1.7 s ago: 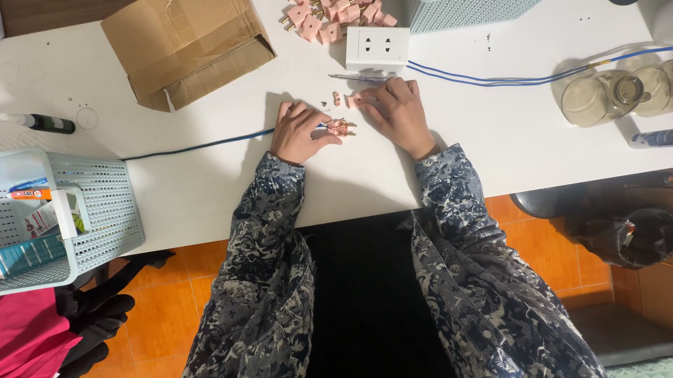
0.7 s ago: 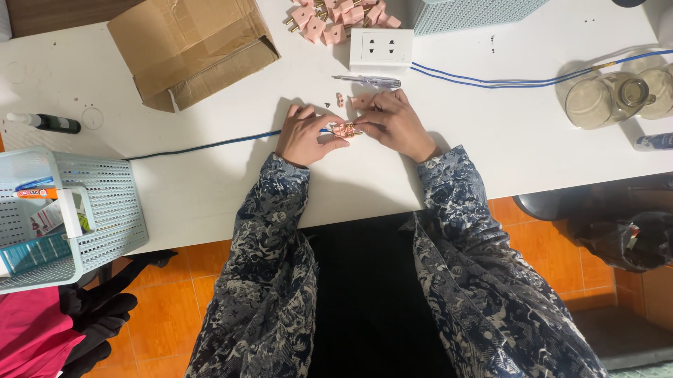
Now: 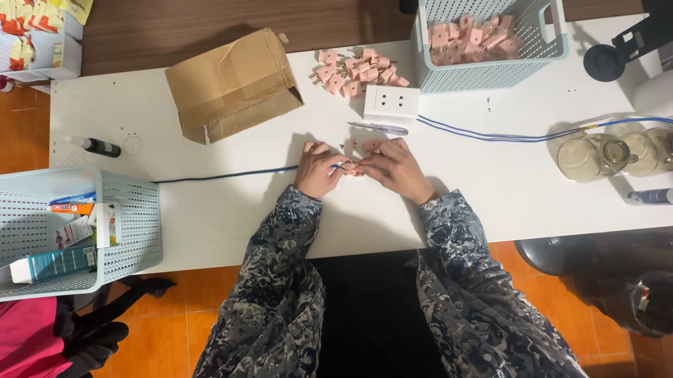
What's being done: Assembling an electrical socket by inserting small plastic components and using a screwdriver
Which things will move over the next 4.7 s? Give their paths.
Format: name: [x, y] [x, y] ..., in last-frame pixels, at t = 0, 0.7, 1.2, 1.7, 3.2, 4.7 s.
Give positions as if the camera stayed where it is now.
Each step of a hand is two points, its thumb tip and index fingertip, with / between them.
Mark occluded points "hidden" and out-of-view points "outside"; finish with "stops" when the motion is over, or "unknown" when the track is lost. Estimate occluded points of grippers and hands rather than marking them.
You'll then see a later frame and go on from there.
left hand: [348, 167]/[350, 164] [350, 168]/[351, 161] [349, 167]/[350, 162] [350, 165]/[350, 162] [348, 158]/[341, 163] [363, 177]/[355, 153]

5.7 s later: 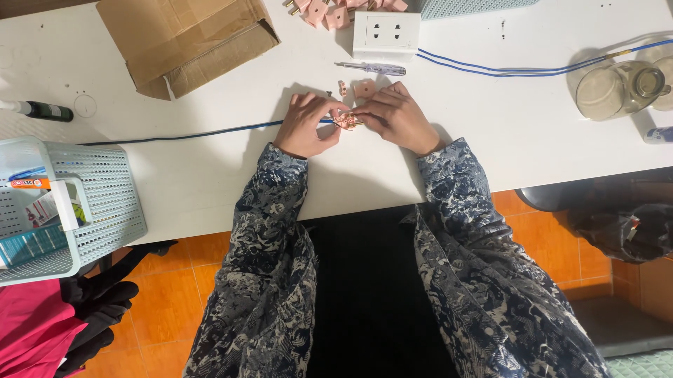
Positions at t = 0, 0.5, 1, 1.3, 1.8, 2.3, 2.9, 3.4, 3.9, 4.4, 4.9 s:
right hand: [356, 117]/[356, 115] [355, 118]/[356, 115] [353, 115]/[350, 104] [346, 121]/[348, 114] [345, 124]/[350, 117] stops

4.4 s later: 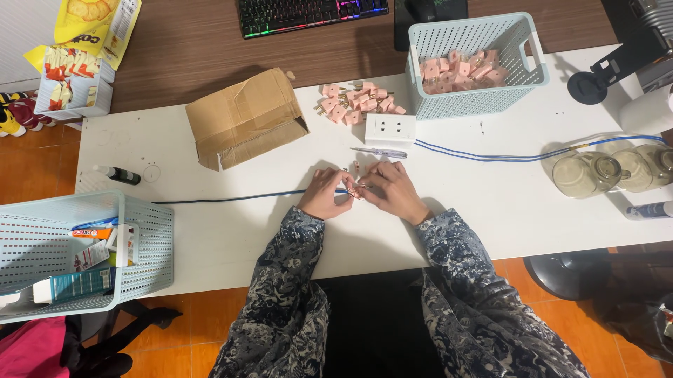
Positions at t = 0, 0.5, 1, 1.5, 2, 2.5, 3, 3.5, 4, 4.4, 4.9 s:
left hand: [350, 199]/[351, 183] [350, 200]/[351, 184] [350, 200]/[352, 184] [350, 200]/[353, 184] [350, 200]/[352, 183] [350, 200]/[353, 185] [350, 200]/[352, 185] [354, 201]/[357, 190] [355, 201]/[354, 197] [358, 196]/[356, 193] [356, 195]/[356, 189]
right hand: [358, 192]/[363, 184] [358, 192]/[363, 185] [358, 191]/[363, 185] [358, 190]/[364, 186] [359, 189]/[364, 185] [359, 190]/[365, 185] [359, 190]/[363, 184] [369, 202]/[372, 192] [369, 201]/[372, 193] [365, 195]/[366, 186] [368, 194]/[371, 189]

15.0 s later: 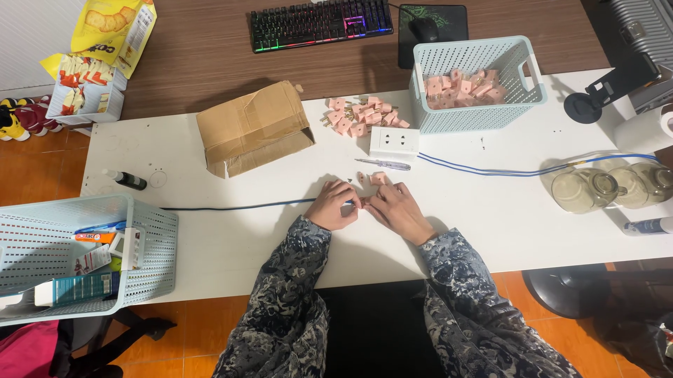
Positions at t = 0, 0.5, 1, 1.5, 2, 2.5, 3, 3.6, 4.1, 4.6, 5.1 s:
clear-handled tester screwdriver: [386, 163] [386, 163] [386, 163] [386, 163] [386, 163] [386, 163] [385, 166] [396, 171] [390, 182] [394, 180] [388, 184]
left hand: [356, 211]/[356, 208] [356, 211]/[356, 208] [358, 207]/[362, 191] [366, 187]/[361, 164] [368, 205]/[367, 192] [367, 211]/[365, 198] [366, 212]/[363, 200] [368, 209]/[365, 199] stops
right hand: [364, 207]/[372, 204] [365, 209]/[371, 204] [380, 188]/[379, 181] [383, 185]/[384, 179] [384, 187]/[384, 182] [384, 186]/[384, 180] [398, 176]/[401, 167] [398, 173]/[399, 167] [400, 177]/[395, 166] [397, 180]/[397, 169] [394, 184]/[391, 167]

